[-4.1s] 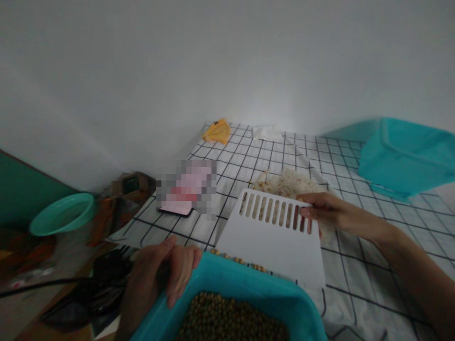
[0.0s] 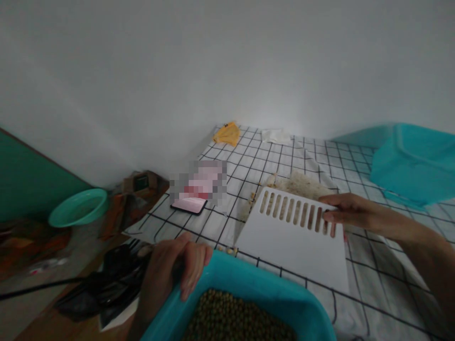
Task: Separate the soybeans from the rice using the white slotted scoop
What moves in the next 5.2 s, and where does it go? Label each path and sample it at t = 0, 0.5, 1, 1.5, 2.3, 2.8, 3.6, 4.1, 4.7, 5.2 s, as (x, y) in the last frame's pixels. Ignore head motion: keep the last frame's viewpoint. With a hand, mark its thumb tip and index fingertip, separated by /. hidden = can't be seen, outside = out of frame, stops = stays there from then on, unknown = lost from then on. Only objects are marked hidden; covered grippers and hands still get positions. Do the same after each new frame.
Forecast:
white slotted scoop: (296, 235) (292, 242) (306, 227) (295, 235) (304, 232) (301, 229) (292, 234) (295, 236) (291, 236) (290, 236)
teal plastic bin with soybeans: (240, 304) (239, 305) (237, 305) (238, 306) (238, 306) (238, 306) (231, 304) stops
right hand: (321, 220)/(318, 229) (316, 227)/(306, 229) (332, 215)/(316, 214) (321, 219)/(318, 228) (331, 217)/(318, 218) (328, 215)/(318, 219) (320, 221)/(319, 228) (322, 221)/(320, 228) (319, 220)/(318, 228) (318, 219)/(317, 228)

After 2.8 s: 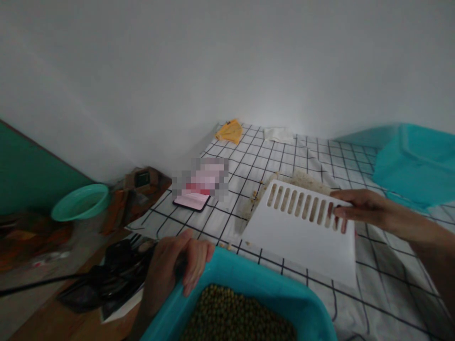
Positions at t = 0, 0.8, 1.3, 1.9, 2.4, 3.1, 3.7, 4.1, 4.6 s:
white slotted scoop: (303, 228) (294, 232) (296, 235) (292, 235) (291, 234) (299, 232) (298, 230) stops
teal plastic bin with soybeans: (240, 302) (233, 300) (232, 300) (233, 302) (233, 303) stops
left hand: (196, 229)/(184, 293) (185, 225)/(174, 285) (189, 225)/(174, 287) (182, 229)/(176, 287) (186, 226)/(175, 286) stops
right hand: (331, 214)/(320, 218) (323, 220)/(321, 228) (325, 220)/(322, 227) (321, 219)/(320, 227) (321, 219)/(319, 227) (326, 215)/(327, 226) stops

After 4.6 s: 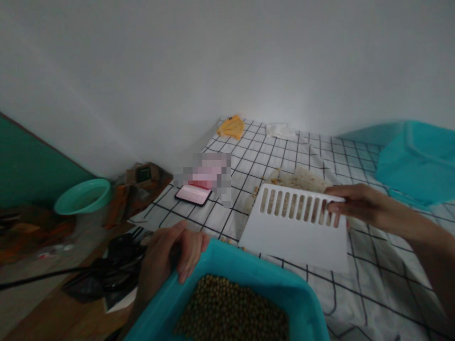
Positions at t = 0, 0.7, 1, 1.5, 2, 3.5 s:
white slotted scoop: (296, 224) (294, 216) (292, 219) (293, 212) (288, 213) (278, 226)
right hand: (325, 211)/(325, 219) (323, 196)/(326, 210) (323, 198)/(322, 211) (328, 197)/(328, 210) (316, 196)/(323, 212) (306, 205)/(309, 220)

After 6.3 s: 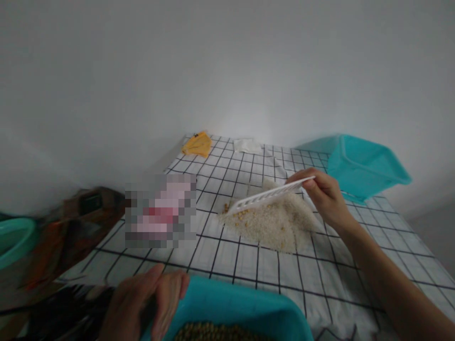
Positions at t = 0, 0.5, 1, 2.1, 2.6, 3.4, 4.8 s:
white slotted scoop: (269, 196) (259, 190) (262, 204) (279, 195) (274, 201) (296, 189) (281, 193)
right hand: (302, 179)/(289, 190) (284, 183)/(275, 190) (299, 186)/(286, 194) (309, 171)/(301, 186) (302, 176)/(297, 190) (324, 163)/(318, 184) (317, 171)/(313, 188)

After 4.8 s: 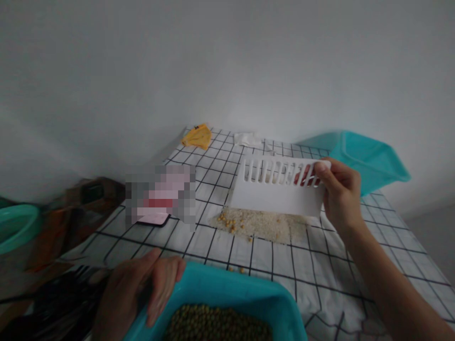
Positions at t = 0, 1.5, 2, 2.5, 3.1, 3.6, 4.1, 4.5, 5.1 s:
white slotted scoop: (277, 185) (261, 238) (266, 225) (262, 240) (276, 203) (269, 211) (267, 222) (263, 232) (268, 242)
right hand: (314, 164)/(309, 181) (287, 221)/(292, 230) (290, 210)/(293, 220) (285, 221)/(295, 229) (300, 181)/(304, 195) (293, 190)/(298, 203) (289, 198)/(294, 210) (285, 212)/(291, 221) (292, 226)/(298, 232)

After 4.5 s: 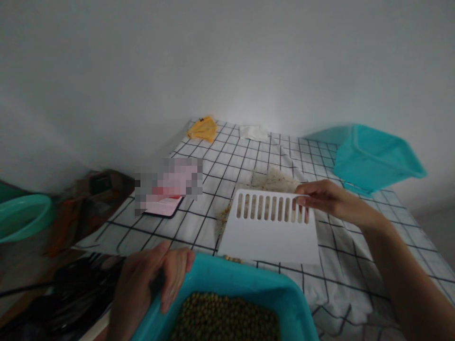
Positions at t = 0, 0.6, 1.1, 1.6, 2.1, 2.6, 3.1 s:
white slotted scoop: (271, 225) (275, 236) (288, 211) (285, 198) (284, 205) stops
left hand: (177, 236)/(169, 305) (175, 237)/(167, 300) (179, 239)/(169, 301) (176, 240)/(167, 302) (173, 239)/(164, 300) stops
right hand: (294, 206)/(299, 215) (300, 220)/(306, 227) (315, 195)/(317, 208) (315, 182)/(318, 195) (310, 189)/(313, 202) (311, 193)/(313, 204) (313, 193)/(314, 203)

